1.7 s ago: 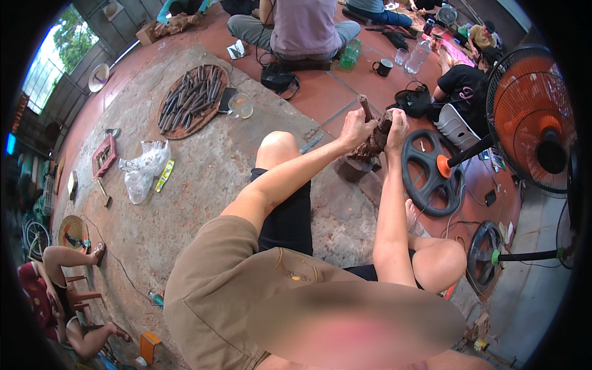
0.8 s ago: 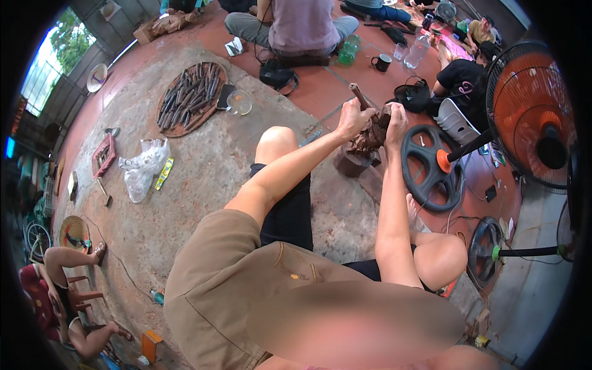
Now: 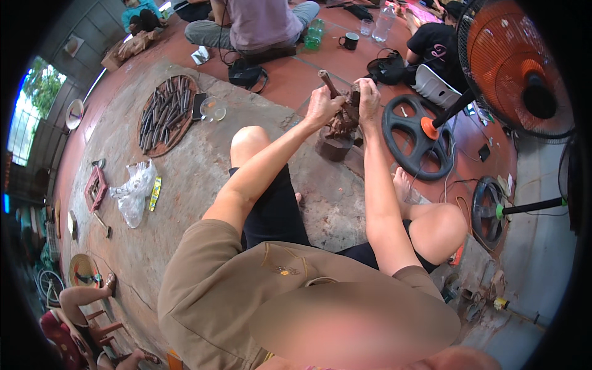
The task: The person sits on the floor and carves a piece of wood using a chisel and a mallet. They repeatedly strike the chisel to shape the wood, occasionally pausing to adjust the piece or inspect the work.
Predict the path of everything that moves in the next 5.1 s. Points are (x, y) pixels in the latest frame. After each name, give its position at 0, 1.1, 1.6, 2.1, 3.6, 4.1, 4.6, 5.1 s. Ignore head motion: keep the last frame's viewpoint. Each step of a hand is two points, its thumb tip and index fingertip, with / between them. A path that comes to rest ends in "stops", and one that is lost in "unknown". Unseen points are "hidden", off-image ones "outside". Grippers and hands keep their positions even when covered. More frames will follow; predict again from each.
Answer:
left hand: (344, 99)/(339, 101) (346, 94)/(340, 94) (345, 91)/(340, 92) (344, 91)/(340, 92) (331, 86)/(330, 89) (328, 84)/(326, 87) (332, 89)/(328, 91) (333, 93)/(329, 94)
right hand: (364, 81)/(357, 83) (366, 81)/(359, 83) (365, 80)/(358, 83) (366, 81)/(360, 81) (350, 91)/(353, 88) (350, 94)/(354, 89) stops

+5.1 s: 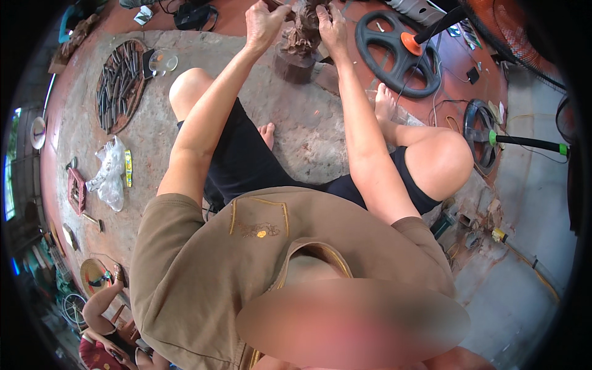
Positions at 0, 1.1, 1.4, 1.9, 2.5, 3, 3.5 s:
wooden-handled chisel: (277, 6) (282, 8) (285, 4) (289, 9) (282, 6) (286, 16) (288, 18)
left hand: (290, 8)/(286, 10) (297, 18)/(290, 17) (296, 5)/(295, 2) (300, 19)/(295, 17) (298, 16)/(292, 15) (294, 23)/(285, 22) (301, 25)/(292, 23)

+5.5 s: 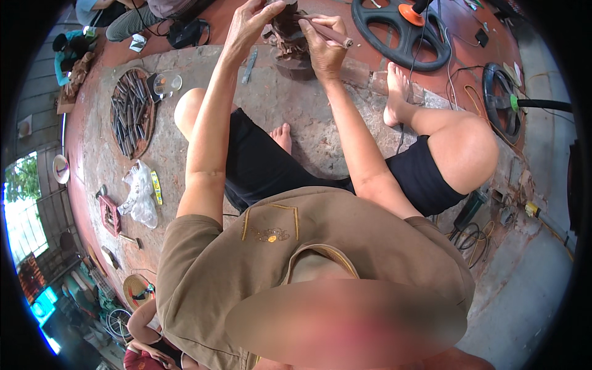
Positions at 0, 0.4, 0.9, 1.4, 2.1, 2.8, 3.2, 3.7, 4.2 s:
wooden-handled chisel: (327, 32) (323, 36) (322, 31) (320, 28) (333, 34) (345, 34) (338, 29) (352, 31) (340, 32)
right hand: (302, 22)/(314, 21) (294, 21)/(300, 20) (295, 20)/(301, 19) (293, 23)/(298, 21) (298, 28)/(300, 28) (312, 27)/(312, 26) (310, 25)/(309, 26) (326, 25)/(324, 25) (309, 26)/(310, 30)

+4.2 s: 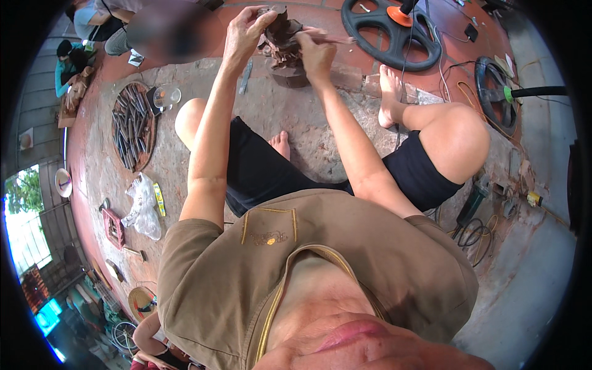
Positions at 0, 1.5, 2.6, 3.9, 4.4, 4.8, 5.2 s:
wooden-handled chisel: (328, 39) (337, 28) (328, 18) (320, 8) (323, 11) (317, 14) (321, 29)
right hand: (299, 35)/(300, 39) (310, 23)/(304, 25) (299, 23)/(297, 28) (291, 20)/(291, 25) (292, 20)/(291, 27) (291, 18)/(289, 26) (295, 26)/(290, 33)

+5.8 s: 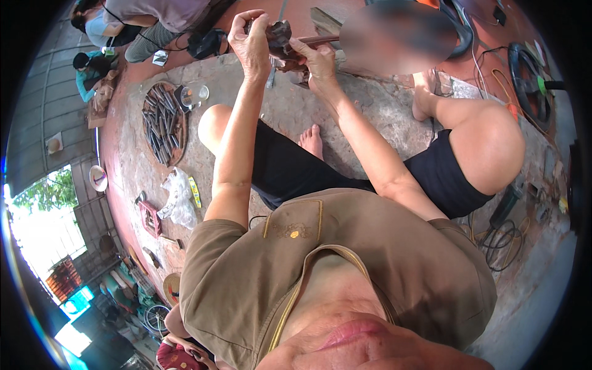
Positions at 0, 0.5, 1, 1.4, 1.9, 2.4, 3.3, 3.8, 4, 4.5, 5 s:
wooden-handled chisel: (317, 40) (322, 31) (321, 30) (328, 31) (325, 34) (328, 34) (321, 30) (316, 26) (316, 26) (314, 17) (300, 19)
dark carved wooden statue: (285, 49) (288, 50) (284, 46) (287, 48) (286, 47) (292, 52) (295, 55) stops
left hand: (264, 16)/(263, 14) (268, 20)/(266, 19) (266, 21)/(265, 20) (267, 20)/(266, 20) (266, 23)/(265, 21) (267, 23)/(267, 22) (269, 26)/(268, 25) (269, 28)/(268, 27) (269, 29)/(269, 27) (270, 30)/(270, 29) (270, 36)/(269, 35)
right hand: (294, 41)/(294, 42) (295, 36)/(296, 39) (293, 29)/(294, 31) (294, 32)/(294, 31) (293, 33)/(295, 35) (299, 36)/(302, 36) (295, 37)/(296, 39) (302, 37)/(315, 37) (298, 40)/(305, 42) (298, 33)/(307, 33) (294, 40)/(300, 38)

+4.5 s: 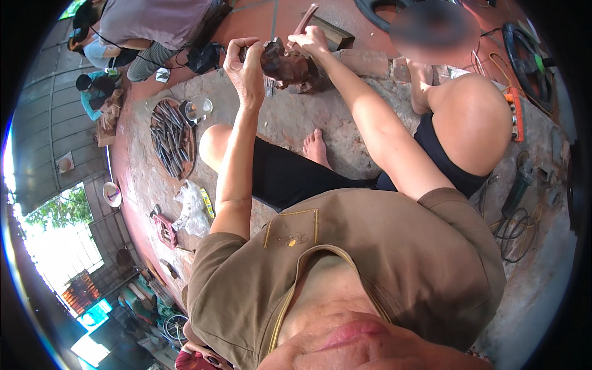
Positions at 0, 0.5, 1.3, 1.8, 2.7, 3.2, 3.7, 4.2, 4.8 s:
wooden-handled chisel: (303, 22) (290, 26) (302, 29) (308, 33) (311, 30) (319, 30) (314, 29) (326, 36) (299, 30)
right hand: (289, 40)/(298, 39) (286, 48)/(293, 45) (291, 43)/(301, 44) (295, 50)/(301, 51) (295, 47)/(298, 45) (302, 47)/(304, 47) (304, 47)/(306, 47) (314, 51)/(319, 51) (289, 47)/(302, 44)

